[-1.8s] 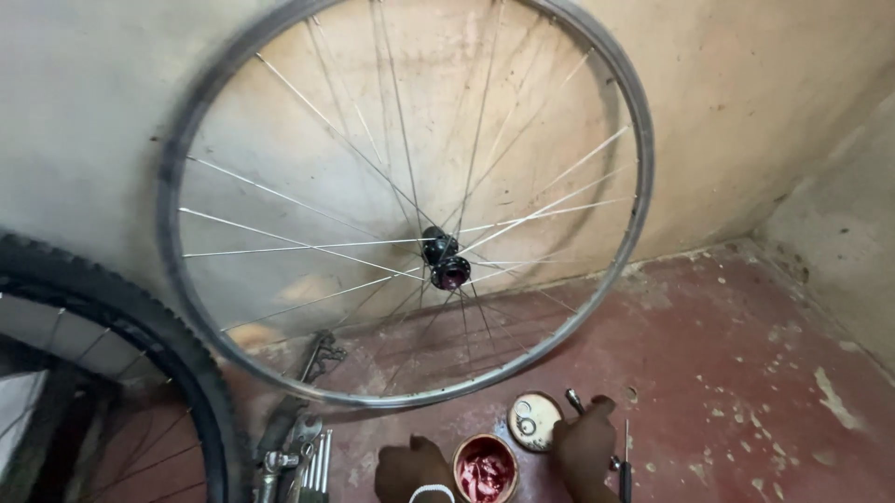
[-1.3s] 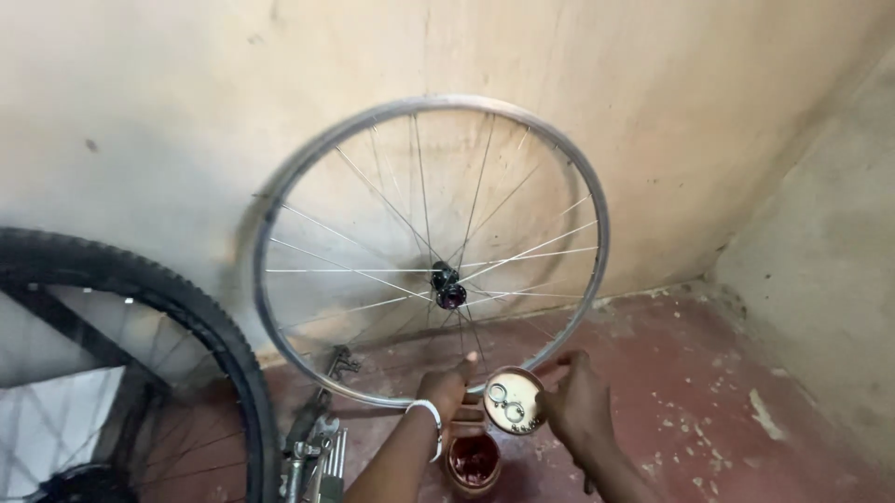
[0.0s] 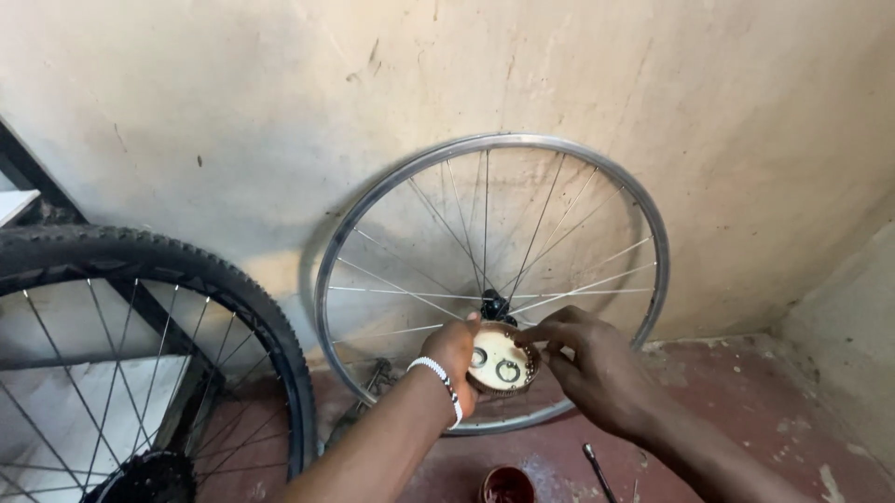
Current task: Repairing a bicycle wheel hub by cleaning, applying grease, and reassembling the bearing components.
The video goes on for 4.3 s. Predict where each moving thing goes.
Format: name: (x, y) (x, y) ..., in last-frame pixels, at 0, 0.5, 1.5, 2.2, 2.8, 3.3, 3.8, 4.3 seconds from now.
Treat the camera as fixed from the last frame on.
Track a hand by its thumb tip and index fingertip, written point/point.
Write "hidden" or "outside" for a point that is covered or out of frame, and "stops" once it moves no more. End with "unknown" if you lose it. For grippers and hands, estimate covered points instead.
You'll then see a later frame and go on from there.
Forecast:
round lid holding ball bearings and rings: (496, 361) (497, 348) (469, 336) (457, 318) (462, 319) (461, 317) (467, 322) (470, 321)
left hand: (471, 315)/(492, 330) (472, 321)/(491, 333) (439, 300)/(452, 311) (421, 287)/(435, 295) (429, 286)/(441, 300) (427, 289)/(442, 296) (431, 290)/(446, 301) (436, 290)/(450, 299)
right hand: (550, 356)/(522, 346) (557, 360)/(521, 354) (545, 351)/(546, 344) (504, 356)/(507, 330) (506, 370)/(502, 329) (510, 368)/(502, 334) (511, 366)/(504, 334) (525, 362)/(510, 341)

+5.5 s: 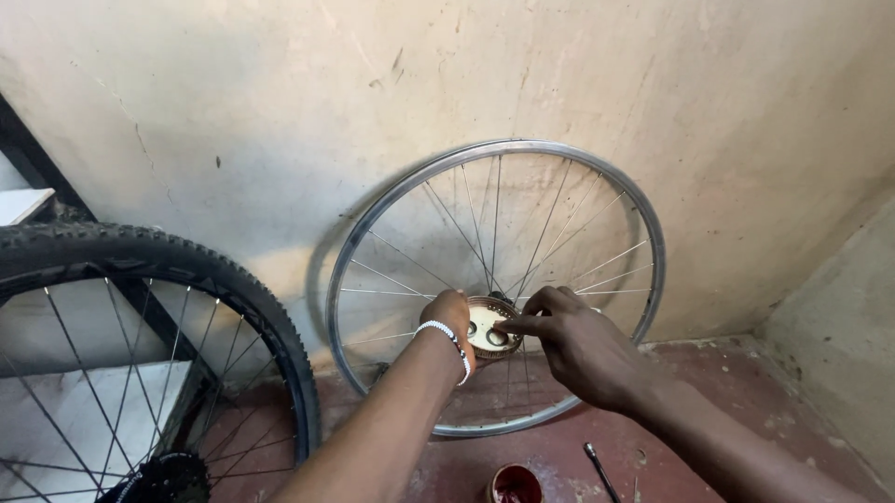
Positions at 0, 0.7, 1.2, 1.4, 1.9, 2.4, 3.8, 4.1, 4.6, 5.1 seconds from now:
round lid holding ball bearings and rings: (489, 328) (481, 323) (479, 316) (479, 317) (480, 320) (484, 318) (519, 338) (514, 341) stops
left hand: (456, 301)/(467, 307) (444, 299)/(459, 306) (436, 295)/(452, 300) (437, 295)/(453, 300) (440, 291)/(454, 301) (445, 291)/(460, 302) (517, 347)/(520, 324) (509, 339)/(508, 319) stops
right hand: (544, 328)/(509, 334) (540, 328)/(540, 307) (515, 363)/(515, 337) (517, 365)/(515, 332) (507, 375)/(510, 333) (509, 390)/(508, 342) (576, 321)/(565, 305) (571, 337)/(554, 333) (566, 351)/(548, 364) (548, 348)/(544, 334)

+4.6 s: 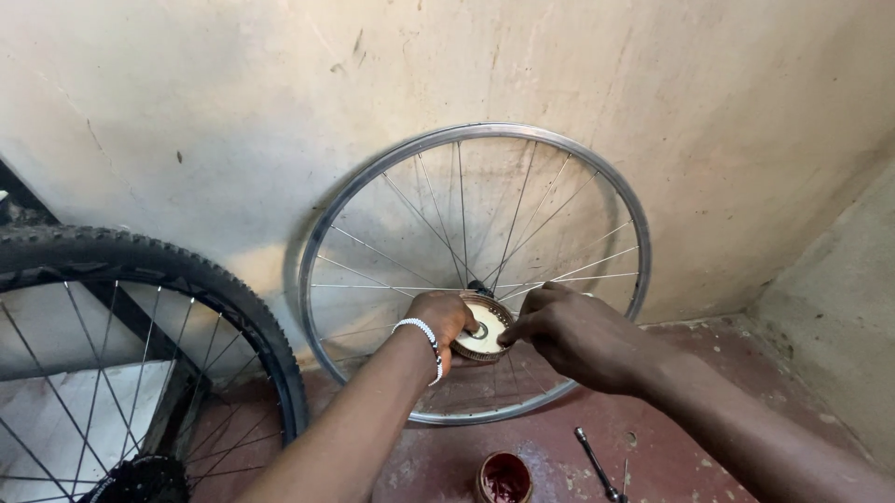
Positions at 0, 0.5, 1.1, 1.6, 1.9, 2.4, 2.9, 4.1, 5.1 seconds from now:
round lid holding ball bearings and rings: (481, 327) (484, 330) (461, 304) (454, 298) (457, 301) (459, 303) (458, 304) (492, 321) (499, 342)
left hand: (477, 327)/(474, 306) (478, 329)/(478, 310) (459, 301)/(452, 296) (446, 292)/(442, 288) (445, 296)/(442, 287) (448, 297)/(445, 293) (448, 298)/(445, 291) (484, 315)/(482, 292) (493, 335)/(489, 330)
right hand: (534, 337)/(517, 351) (517, 335)/(514, 320) (532, 333)/(528, 323) (498, 359)/(495, 329) (499, 359)/(492, 322) (502, 383)/(495, 325) (495, 380)/(486, 329) (544, 311)/(523, 303) (539, 323)/(521, 325)

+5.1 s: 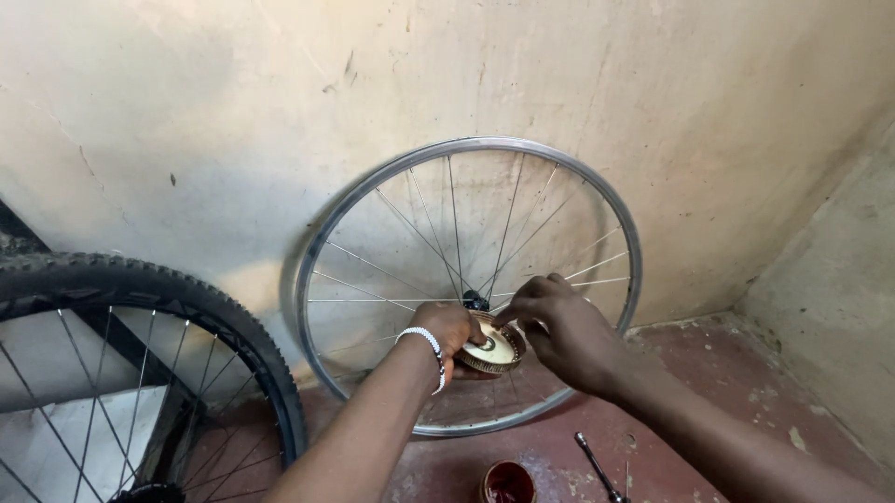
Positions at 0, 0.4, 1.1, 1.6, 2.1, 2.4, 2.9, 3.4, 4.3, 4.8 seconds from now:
round lid holding ball bearings and rings: (489, 345) (487, 342) (470, 327) (444, 296) (445, 295) (446, 294) (449, 294) (458, 309) (466, 312) (460, 305)
left hand: (483, 338)/(479, 334) (486, 342)/(483, 335) (465, 322)/(459, 316) (432, 292)/(428, 283) (432, 290)/(430, 285) (435, 289)/(434, 286) (438, 289)/(437, 282) (448, 304)/(445, 297) (455, 307)/(455, 304) (451, 297)/(450, 291)
right hand: (526, 324)/(509, 327) (512, 338)/(507, 320) (521, 315)/(526, 307) (497, 347)/(489, 326) (478, 348)/(475, 324) (465, 345)/(467, 326) (467, 322)/(462, 324) (522, 419)/(511, 399) (490, 502)/(499, 490) (499, 471)/(515, 448)

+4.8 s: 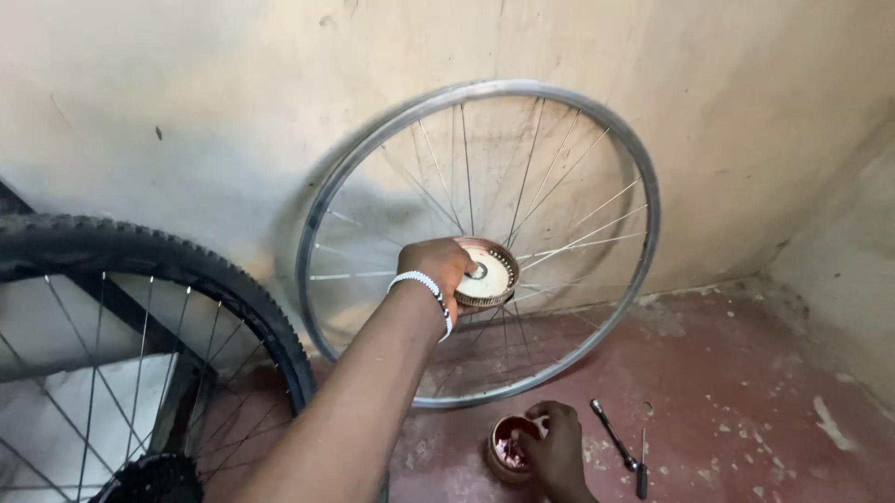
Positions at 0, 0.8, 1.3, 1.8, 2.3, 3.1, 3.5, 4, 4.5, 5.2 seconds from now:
round lid holding ball bearings and rings: (481, 272) (479, 265) (486, 264) (496, 270) (485, 282) (491, 269) (497, 289) (492, 298) stops
silver bicycle wheel without tire: (480, 256) (480, 256) (511, 256) (504, 248) (505, 249) (492, 257) stops
left hand: (472, 264)/(469, 257) (488, 267)/(461, 244) (472, 253)/(455, 235) (488, 258)/(475, 238) (440, 254)/(456, 249) (491, 270)/(480, 264) (488, 297)/(476, 290) (487, 296)/(473, 291) (491, 312)/(477, 308) (481, 306)/(469, 306)
right hand: (518, 438)/(534, 415) (525, 290)/(504, 319) (542, 283)/(541, 292) (504, 273)/(579, 230) (512, 280)/(573, 240) (562, 231)/(574, 203) (558, 288)/(538, 268) (550, 297)/(535, 314) (548, 301)/(534, 308) (553, 300)/(539, 319)

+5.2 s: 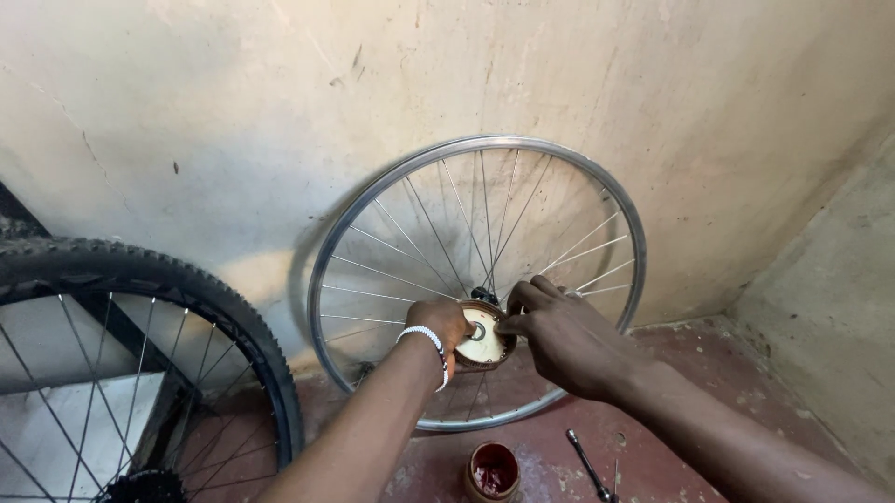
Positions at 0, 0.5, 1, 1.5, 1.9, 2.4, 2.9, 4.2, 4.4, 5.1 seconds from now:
round lid holding ball bearings and rings: (480, 334) (475, 332) (453, 309) (453, 304) (456, 304) (460, 304) (463, 309) (468, 311) (469, 313) (476, 327)
left hand: (466, 337)/(454, 337) (448, 347)/(454, 330) (442, 302)/(437, 298) (438, 296)/(434, 294) (442, 296)/(438, 293) (445, 296)/(441, 295) (451, 299)/(446, 303) (451, 302)/(447, 305) (459, 311)/(453, 312) (446, 340)/(449, 327)
right hand: (531, 333)/(517, 350) (513, 332)/(515, 315) (509, 365)/(506, 346) (502, 355)/(503, 335) (487, 361)/(497, 328) (485, 376)/(493, 331) (495, 377)/(490, 342) (506, 376)/(500, 333) (504, 383)/(490, 352) (541, 330)/(521, 317)

